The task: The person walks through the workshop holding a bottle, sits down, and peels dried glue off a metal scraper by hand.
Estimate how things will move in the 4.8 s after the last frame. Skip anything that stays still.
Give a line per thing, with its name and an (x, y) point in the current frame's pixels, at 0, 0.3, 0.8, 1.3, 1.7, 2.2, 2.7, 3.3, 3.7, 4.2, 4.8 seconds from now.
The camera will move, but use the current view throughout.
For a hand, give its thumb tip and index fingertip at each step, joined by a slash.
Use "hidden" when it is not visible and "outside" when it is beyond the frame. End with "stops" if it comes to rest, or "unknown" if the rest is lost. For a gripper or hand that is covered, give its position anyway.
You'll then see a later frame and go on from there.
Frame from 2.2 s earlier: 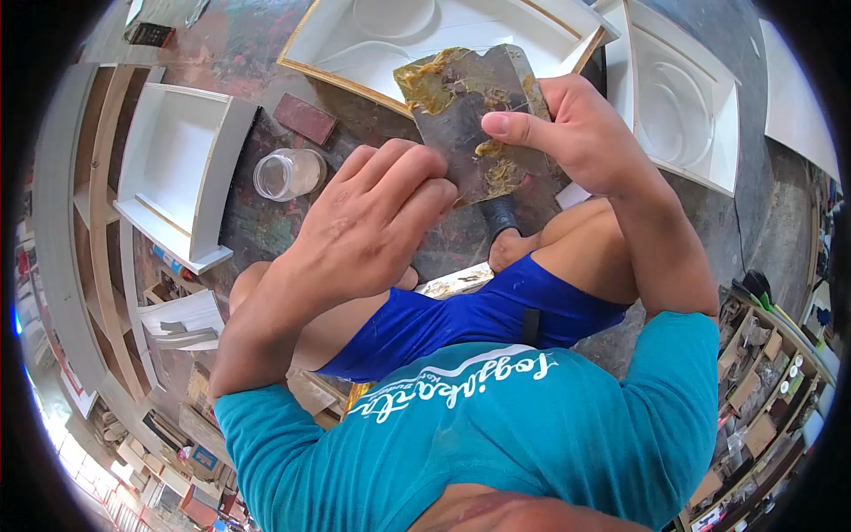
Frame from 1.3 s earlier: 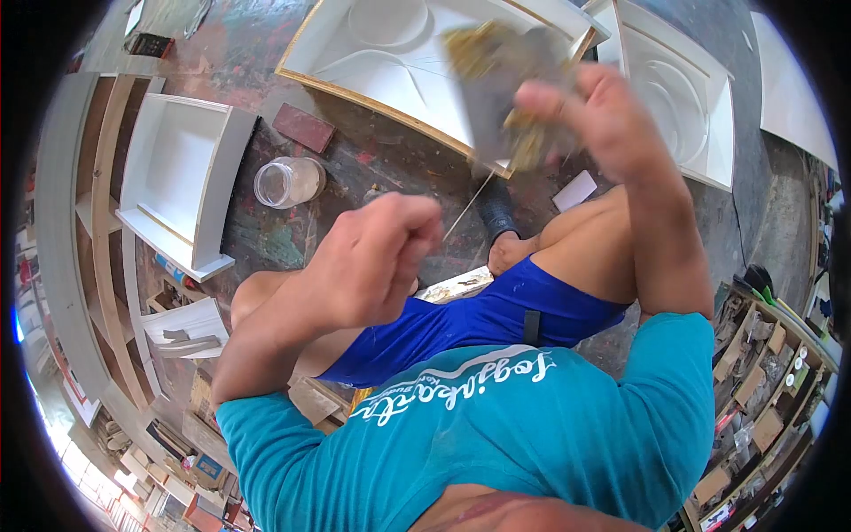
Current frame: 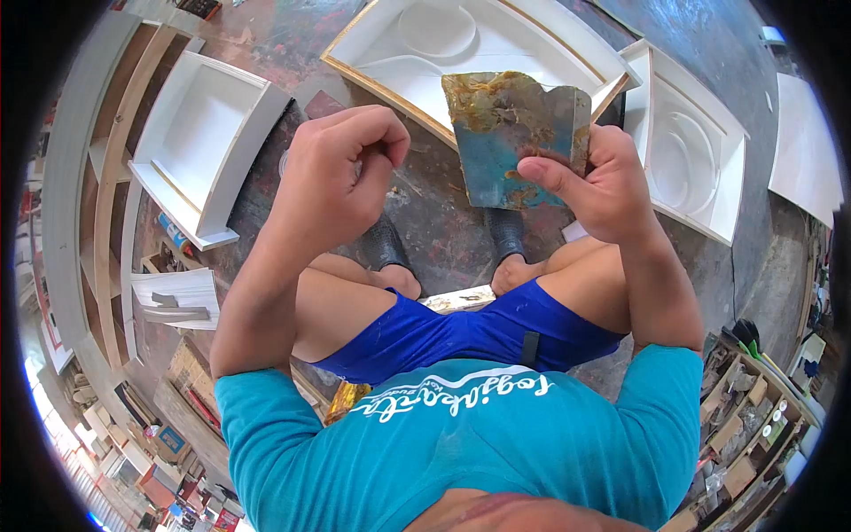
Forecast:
flat metal scraper with dried glue: (513, 140) (503, 143) (494, 169) (574, 102) (533, 134) (492, 185) (492, 196) (512, 195) (520, 202) (526, 191) (542, 167)
left hand: (374, 156)/(385, 157) (401, 148)/(403, 148) (442, 135)/(444, 116) (482, 216)/(479, 218) (391, 160)/(398, 148) (433, 202)/(444, 181) (432, 253)/(460, 223) (429, 265)/(447, 234) (441, 313)/(415, 298) (389, 263)/(389, 233) (451, 249)/(422, 256)
right hand: (523, 172)/(520, 148) (514, 177)/(517, 154) (489, 193)/(501, 179) (577, 79)/(578, 87) (548, 133)/(547, 124) (527, 206)/(511, 190) (541, 220)/(519, 210) (561, 209)/(546, 195) (564, 218)/(552, 201) (570, 208)/(557, 193) (578, 186)/(566, 170)

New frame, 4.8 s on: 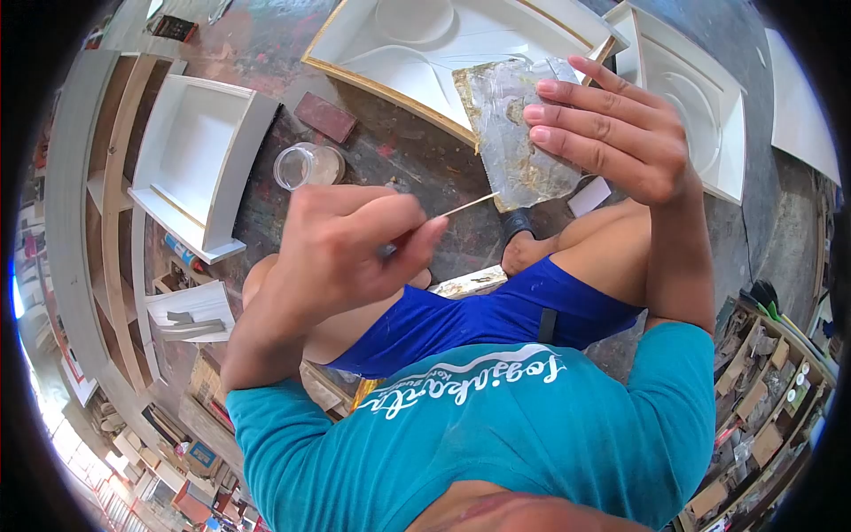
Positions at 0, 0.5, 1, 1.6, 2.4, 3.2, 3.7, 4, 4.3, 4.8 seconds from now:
flat metal scraper with dried glue: (524, 130) (516, 139) (505, 147) (512, 140) (519, 192) (550, 201) (575, 138) (519, 163) (496, 162) (522, 162)
left hand: (437, 226)/(408, 237) (294, 245)/(342, 228) (427, 247)/(399, 235) (452, 218)/(424, 231) (454, 181)/(433, 187) (418, 205)/(378, 230) (338, 128)/(383, 121) (462, 139)/(447, 94) (434, 125)/(421, 123) (442, 137)/(431, 145)
right hand: (565, 145)/(549, 129) (563, 154)/(546, 135) (546, 168)/(529, 150) (555, 157)/(529, 136) (537, 185)/(534, 175) (586, 182)/(575, 184) (611, 119)/(594, 126) (547, 147)/(546, 153) (519, 150)/(525, 152) (544, 143)/(545, 148)

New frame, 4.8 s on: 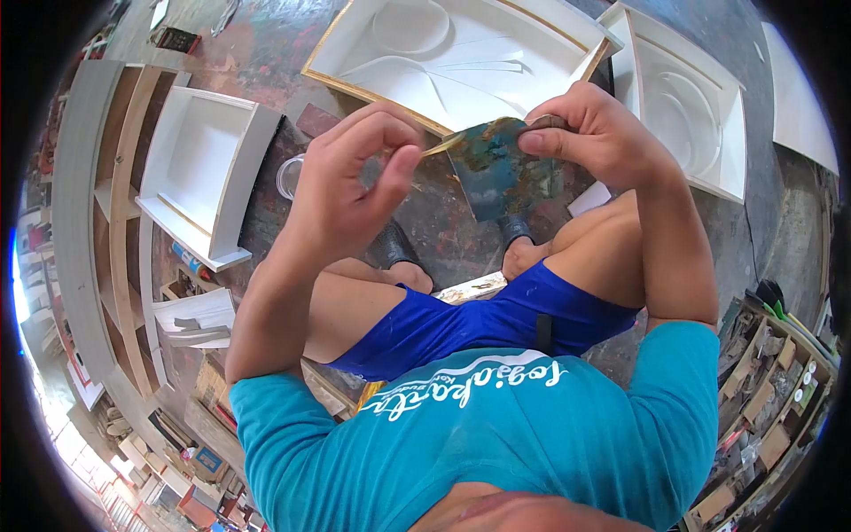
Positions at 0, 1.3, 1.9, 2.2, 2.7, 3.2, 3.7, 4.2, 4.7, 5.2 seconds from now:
flat metal scraper with dried glue: (503, 168) (477, 155) (475, 155) (483, 147) (508, 91) (499, 109) (460, 142) (463, 131) (468, 120) (526, 52)
left hand: (420, 147)/(411, 155) (411, 134)/(405, 106) (420, 120)/(424, 104) (428, 124)/(425, 113) (434, 164)/(444, 164) (372, 116)/(377, 106) (403, 118)/(408, 99) (417, 107)/(416, 96) (430, 110)/(427, 104) (449, 183)/(457, 172)
right hand: (523, 147)/(527, 153) (492, 139)/(500, 145) (457, 131)/(471, 124) (464, 120)/(484, 117) (482, 62)/(507, 62) (490, 73)/(502, 80) (444, 113)/(473, 116) (447, 103)/(472, 104) (453, 88)/(475, 91) (524, 11)/(534, 17)

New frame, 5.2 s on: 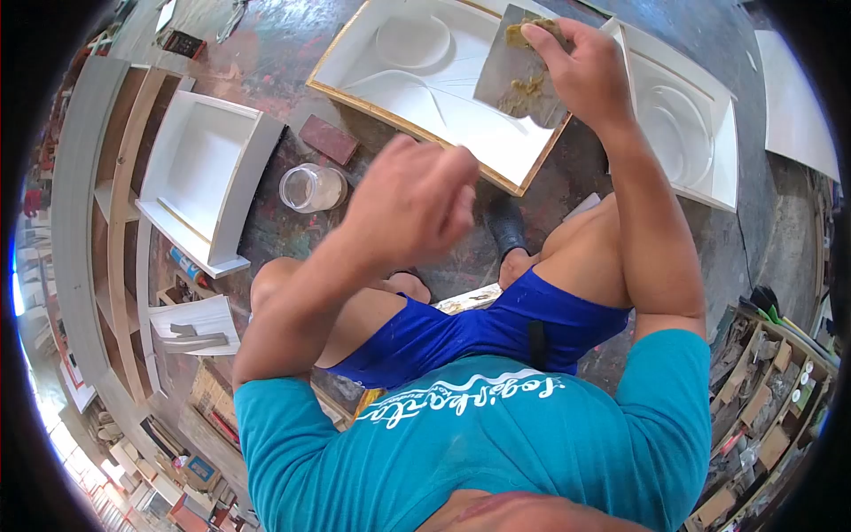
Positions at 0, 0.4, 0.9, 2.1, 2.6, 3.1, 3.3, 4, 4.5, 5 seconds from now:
flat metal scraper with dried glue: (527, 69) (484, 109) (475, 106) (437, 121) (449, 109) (444, 109) (444, 106) (429, 120) (453, 94) (499, 38)
left hand: (455, 191)/(462, 181) (382, 125)/(379, 121) (372, 117)/(361, 102) (405, 97)/(400, 86) (408, 93)/(409, 84) (400, 92)/(396, 85) (403, 93)/(395, 84) (413, 95)/(396, 82) (407, 109)/(405, 89) (358, 84)/(369, 80)
right hand: (525, 31)/(535, 36) (489, 74)/(482, 79) (492, 84)/(479, 63) (439, 124)/(452, 100) (453, 104)/(468, 80) (451, 104)/(467, 79) (452, 102)/(469, 75) (438, 120)/(452, 92) (461, 89)/(477, 64) (545, 48)/(568, 63)

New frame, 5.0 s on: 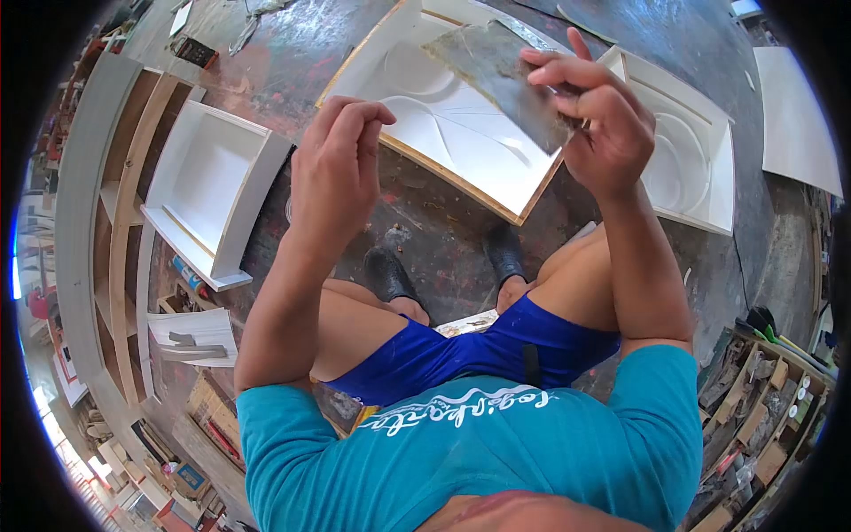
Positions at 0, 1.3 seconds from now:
flat metal scraper with dried glue: (505, 82) (448, 170)
left hand: (372, 120)/(382, 116) (428, 193)/(416, 159)
right hand: (547, 92)/(568, 108) (509, 193)/(548, 206)

